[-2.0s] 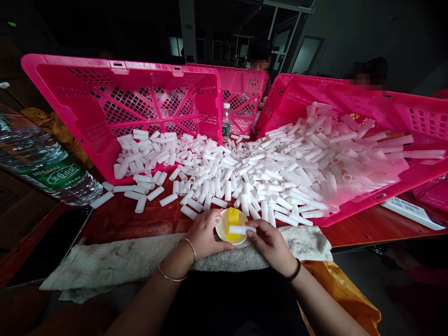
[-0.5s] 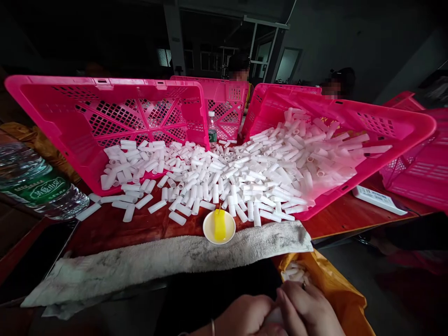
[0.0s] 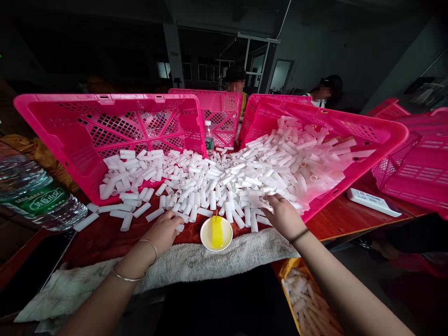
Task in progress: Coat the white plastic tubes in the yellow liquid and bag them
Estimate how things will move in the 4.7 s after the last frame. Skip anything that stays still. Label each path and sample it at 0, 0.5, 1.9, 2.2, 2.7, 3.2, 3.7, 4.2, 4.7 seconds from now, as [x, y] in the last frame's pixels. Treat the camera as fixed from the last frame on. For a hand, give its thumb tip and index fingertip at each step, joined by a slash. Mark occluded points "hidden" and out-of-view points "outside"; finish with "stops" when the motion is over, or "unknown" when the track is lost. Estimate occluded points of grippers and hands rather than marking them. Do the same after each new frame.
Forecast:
white plastic tube: [266, 204] [228, 226] [222, 236] [224, 235] [222, 237] [226, 239] [273, 275] hidden hidden
translucent white tube cap: [179, 227] [178, 246] [205, 233] [204, 232] [203, 230] [215, 241] [259, 283] hidden hidden
white plastic tube: hidden hidden hidden hidden hidden hidden hidden [238, 220] [223, 220]
translucent white tube cap: hidden hidden hidden hidden hidden hidden hidden [179, 222] [189, 237]
left hand: [175, 230]/[183, 227] [167, 255]/[182, 247] [217, 255]/[210, 225] [217, 254]/[210, 225] [216, 250]/[207, 227] [212, 243]/[216, 236] [228, 276]/[228, 250] [179, 227]/[180, 224] [192, 243]/[194, 235]
right hand: [266, 208]/[265, 203] [235, 232]/[231, 223] [230, 240]/[224, 238] [231, 236]/[226, 235] [232, 244]/[225, 243] [233, 235]/[234, 239] [273, 260]/[280, 276] [243, 226]/[242, 223] [231, 225]/[223, 213]

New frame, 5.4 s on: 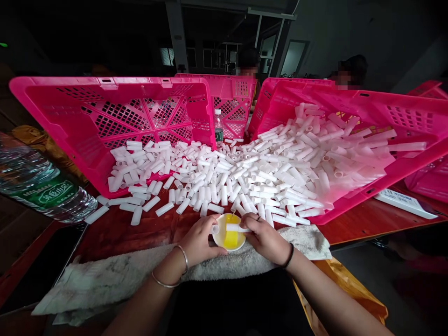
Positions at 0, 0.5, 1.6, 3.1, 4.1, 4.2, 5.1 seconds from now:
white plastic tube: hidden hidden hidden [243, 215] [239, 229] [238, 230] [238, 240]
translucent white tube cap: hidden hidden hidden [166, 218] [218, 228] stops
left hand: [224, 254]/[222, 223] [225, 253]/[221, 224] [221, 240]/[215, 225] [166, 223]/[168, 216] [229, 256]/[222, 219] stops
right hand: [243, 233]/[239, 232] [245, 235]/[240, 229] [249, 243]/[242, 238] [247, 218]/[248, 217] [243, 233]/[240, 232] [243, 236]/[239, 228] [246, 241]/[239, 232]

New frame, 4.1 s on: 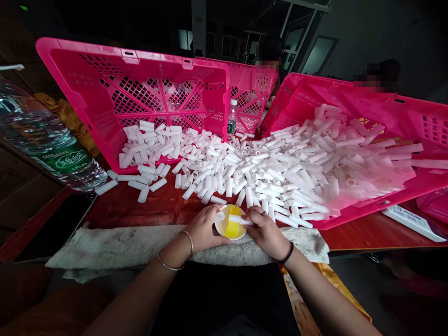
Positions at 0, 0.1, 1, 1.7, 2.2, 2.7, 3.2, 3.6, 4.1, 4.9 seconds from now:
white plastic tube: [241, 220] [240, 221] [239, 231] [250, 225] [254, 248] hidden hidden hidden hidden hidden
translucent white tube cap: [220, 217] [219, 217] [220, 219] [219, 217] [246, 249] hidden hidden hidden hidden hidden
white plastic tube: hidden hidden hidden hidden hidden hidden [244, 194] [251, 218] [240, 217] [240, 225]
translucent white tube cap: hidden hidden hidden hidden hidden hidden [162, 202] [199, 229] [216, 216] [219, 219]
left hand: [228, 244]/[225, 209] [228, 243]/[224, 209] [228, 243]/[225, 209] [224, 226]/[223, 214] [248, 254]/[246, 251] [169, 195]/[162, 187] [166, 205]/[164, 194] [192, 232]/[201, 230] [224, 228]/[222, 210] [227, 244]/[223, 209]
right hand: [245, 224]/[242, 224] [245, 227]/[241, 219] [247, 232]/[241, 223] [255, 232]/[253, 224] [263, 239]/[264, 254] unknown

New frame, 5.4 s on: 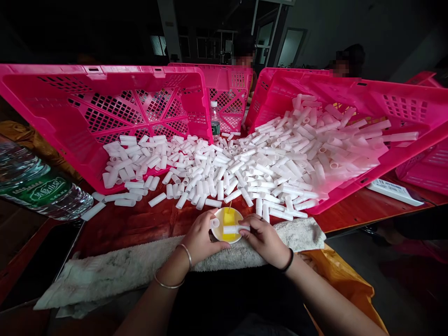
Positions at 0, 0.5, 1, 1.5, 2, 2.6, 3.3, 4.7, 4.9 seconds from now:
white plastic tube: [237, 229] [234, 228] [237, 228] [248, 240] hidden hidden hidden hidden hidden
translucent white tube cap: [214, 223] [214, 223] [211, 220] [234, 241] hidden hidden hidden hidden hidden
white plastic tube: hidden hidden hidden hidden hidden [252, 222] [234, 220] [234, 230] [235, 225]
translucent white tube cap: hidden hidden hidden hidden hidden [168, 214] [207, 223] [214, 223] [214, 223]
left hand: [227, 247]/[218, 213] [227, 247]/[218, 212] [222, 234]/[215, 213] [238, 250]/[238, 246] [189, 215]/[188, 203] [171, 218]/[172, 212] [222, 246]/[213, 217] [228, 249]/[220, 215] [227, 248]/[219, 215]
right hand: [242, 231]/[238, 227] [242, 233]/[239, 230] [247, 232]/[243, 228] [255, 235]/[257, 246] unknown

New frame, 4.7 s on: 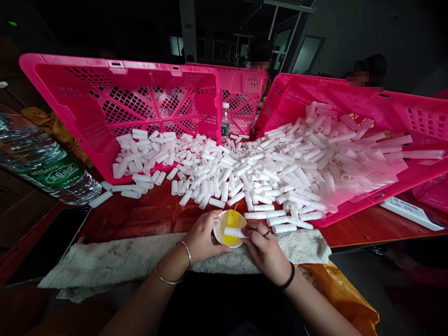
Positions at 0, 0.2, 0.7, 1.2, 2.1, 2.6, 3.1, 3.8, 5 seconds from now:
paper cup with yellow sponge: [230, 230] [229, 229] [228, 223] stops
stained white towel: [199, 264] [199, 264] [199, 264] [199, 264] [199, 264] [199, 264] [199, 264] [199, 264] [209, 256]
white plastic tube: [236, 232] [237, 228] [257, 228] [253, 232] [263, 275] [290, 309] hidden hidden hidden
translucent white tube cap: [216, 223] [216, 223] [206, 219] [226, 235] [254, 282] [283, 312] hidden hidden hidden
left hand: [228, 251]/[223, 216] [227, 250]/[222, 216] [207, 224]/[212, 217] [227, 241]/[233, 224] [263, 278]/[262, 291] [292, 332]/[286, 304] [222, 245]/[220, 216] [224, 236]/[213, 203] [287, 267]/[302, 258]
right hand: [247, 239]/[239, 234] [252, 237]/[241, 234] [263, 224]/[255, 227] [260, 230]/[250, 220] [258, 255]/[266, 278] [302, 284]/[302, 310] unknown

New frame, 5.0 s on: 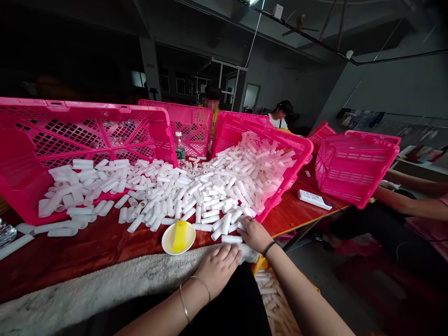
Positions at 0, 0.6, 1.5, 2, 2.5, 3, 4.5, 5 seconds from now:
stained white towel: [150, 274] [150, 278] [150, 277] [151, 274] [140, 284] [149, 276] [109, 259] [109, 259]
white plastic tube: [232, 239] [261, 246] [253, 233] hidden hidden hidden hidden hidden
left hand: [233, 269]/[244, 257] [240, 245]/[243, 244] [233, 268]/[244, 250] [241, 266]/[244, 241] [214, 276]/[230, 265] [132, 292]/[141, 266] [172, 266]/[169, 222] [173, 265]/[170, 222]
right hand: [241, 230]/[240, 228] [255, 247]/[253, 244] [257, 233]/[252, 232] [259, 232]/[259, 232] [252, 236]/[254, 228] [251, 237]/[253, 228] [192, 235]/[188, 233] [189, 243]/[184, 242]

